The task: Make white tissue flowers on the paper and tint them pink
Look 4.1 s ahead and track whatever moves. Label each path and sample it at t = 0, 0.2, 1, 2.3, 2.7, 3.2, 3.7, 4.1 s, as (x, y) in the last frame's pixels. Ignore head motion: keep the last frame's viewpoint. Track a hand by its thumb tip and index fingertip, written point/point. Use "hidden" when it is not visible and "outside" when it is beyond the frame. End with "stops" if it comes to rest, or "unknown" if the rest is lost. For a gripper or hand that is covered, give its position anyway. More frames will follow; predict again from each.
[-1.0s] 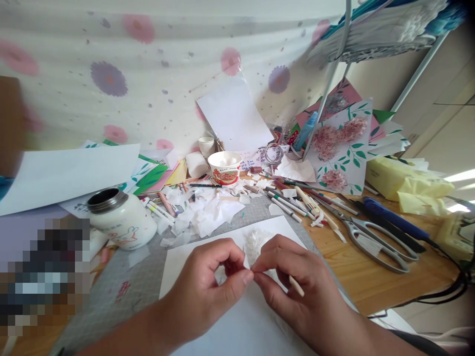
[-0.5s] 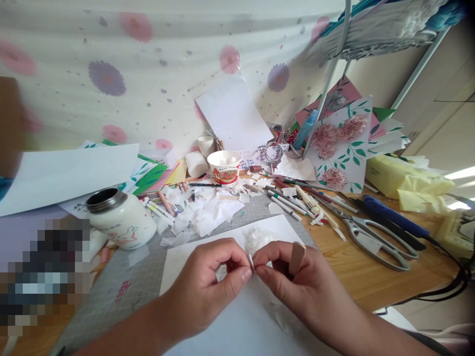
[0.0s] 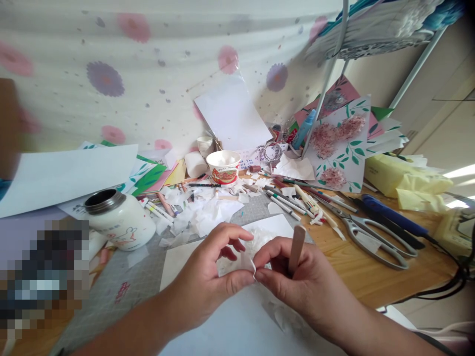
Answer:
wooden craft stick: (296, 251) (297, 253) (288, 256) (286, 247) (289, 233) (296, 235) (297, 246) (319, 301)
small white tissue piece: (251, 265) (246, 267) (242, 268) (249, 264) (246, 251) (236, 279) (226, 308) (231, 303)
left hand: (254, 272)/(251, 249) (258, 278)/(249, 267) (251, 269)/(244, 275) (255, 281)/(244, 286) (234, 246)/(230, 264) (214, 219)/(215, 211) (226, 290)/(226, 295) (226, 289)/(227, 300)
right hand: (255, 273)/(257, 274) (255, 273)/(258, 275) (252, 274)/(257, 276) (252, 261)/(258, 275) (257, 246)/(263, 258) (266, 248)/(272, 259) (280, 253)/(269, 274) (291, 308)/(286, 307)

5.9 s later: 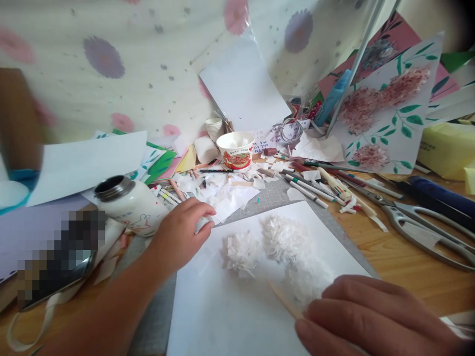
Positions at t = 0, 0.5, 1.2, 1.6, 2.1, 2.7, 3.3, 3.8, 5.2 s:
wooden craft stick: (275, 305) (288, 297) (329, 306) (320, 309) (314, 314) (308, 319) (296, 306) (290, 303) (359, 327)
small white tissue piece: hidden (199, 243) (255, 293) (259, 314) (260, 281) (249, 272) (254, 273) hidden hidden
small white tissue piece: hidden hidden hidden hidden hidden hidden hidden (207, 215) (263, 265)
left hand: (209, 221)/(213, 218) (198, 248)/(208, 246) (240, 292)/(237, 292) (245, 293)/(246, 303) (245, 269)/(247, 282) (241, 274)/(247, 275) (236, 275)/(243, 288) (211, 215)/(209, 211) (249, 256)/(248, 268)

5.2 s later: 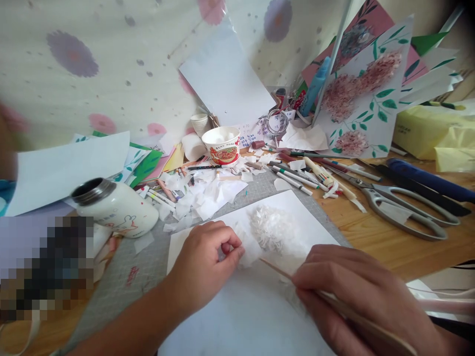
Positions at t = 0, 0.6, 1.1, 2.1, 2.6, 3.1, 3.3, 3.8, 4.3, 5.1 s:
wooden craft stick: (327, 299) (306, 279) (292, 289) hidden (294, 293) (300, 296) (301, 297) (302, 299) (309, 301) (296, 272)
small white tissue piece: (249, 254) (249, 260) (240, 259) hidden hidden hidden hidden hidden hidden hidden
small white tissue piece: hidden hidden hidden hidden hidden hidden (196, 202) (213, 212) (243, 255) (241, 259)
left hand: (236, 247)/(235, 258) (236, 250)/(236, 260) (232, 260)/(239, 262) (194, 209)/(194, 206) (199, 206)/(201, 211) (200, 210)/(200, 210) (197, 206)/(196, 202) (203, 209)/(202, 210) (237, 242)/(238, 248) (225, 251)/(240, 252)
right hand: (313, 283)/(293, 293) (296, 272)/(284, 286) (285, 281)/(274, 299) unknown

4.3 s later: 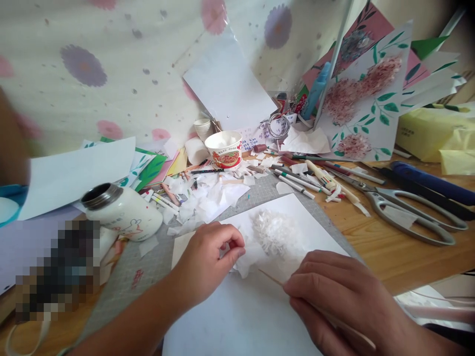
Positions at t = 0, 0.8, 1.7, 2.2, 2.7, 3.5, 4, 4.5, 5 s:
wooden craft stick: (312, 307) (298, 277) (293, 276) (303, 274) (300, 277) (307, 278) (300, 285) (312, 280) (281, 296)
small white tissue piece: (246, 259) (244, 263) (245, 266) (244, 267) (236, 262) hidden hidden hidden hidden
small white tissue piece: hidden hidden hidden hidden hidden (202, 212) (222, 235) (248, 263) (245, 265)
left hand: (240, 246)/(241, 251) (228, 255)/(243, 255) (236, 264)/(240, 271) (230, 262)/(237, 270) (222, 251)/(228, 256) (199, 209)/(204, 209) (212, 230)/(215, 237) (233, 256)/(236, 272) (233, 256)/(246, 253)
right hand: (308, 290)/(287, 304) (290, 273)/(277, 285) (284, 272)/(276, 286) (292, 273)/(285, 282) (293, 274)/(285, 291) (299, 275)/(289, 288) (292, 280)/(281, 295) (301, 277)/(291, 289) (281, 288)/(267, 306)

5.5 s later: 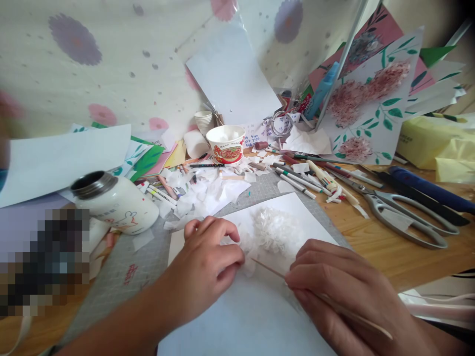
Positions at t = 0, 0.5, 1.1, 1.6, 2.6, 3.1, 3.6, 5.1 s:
wooden craft stick: (315, 295) (285, 289) (293, 294) (351, 301) (302, 229) (313, 256) (276, 270) (278, 290)
small white tissue piece: hidden hidden (214, 197) (223, 203) (251, 237) (249, 249) (247, 255) hidden
left hand: (230, 256)/(240, 270) (208, 223)/(215, 222) (217, 200)/(216, 200) (218, 204)/(214, 214) (242, 244)/(239, 253) (241, 245)/(239, 255) (240, 248)/(240, 255) (198, 198)/(202, 197)
right hand: (304, 288)/(287, 302) (292, 291)/(273, 304) (298, 298)/(275, 307) (324, 281)/(302, 270) (275, 229)/(264, 217) (309, 246)/(283, 266) (277, 268)/(287, 306) (289, 322)/(289, 332)

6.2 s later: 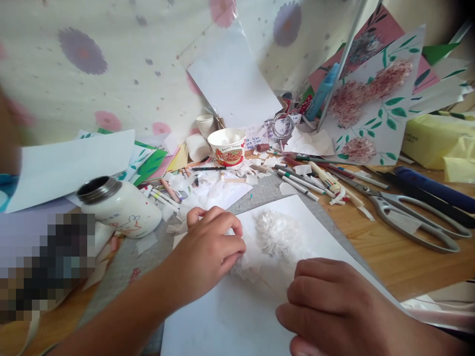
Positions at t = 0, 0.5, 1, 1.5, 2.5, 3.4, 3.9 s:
wooden craft stick: hidden (295, 290) (270, 282) (277, 285) (285, 292) stops
small white tissue piece: (244, 257) (247, 260) (248, 262) (247, 264) (251, 266) hidden hidden
small white tissue piece: hidden hidden hidden hidden hidden (205, 217) (214, 215)
left hand: (237, 245)/(239, 260) (239, 248)/(241, 262) (240, 255)/(253, 258) (236, 256)/(243, 266) (232, 257)/(252, 276) (198, 218)/(199, 219) (206, 213)/(205, 219)
right hand: (293, 339)/(295, 342) (293, 294)/(277, 308) (274, 308)/(293, 336) (287, 307)/(286, 325) (301, 320)/(306, 342) unknown

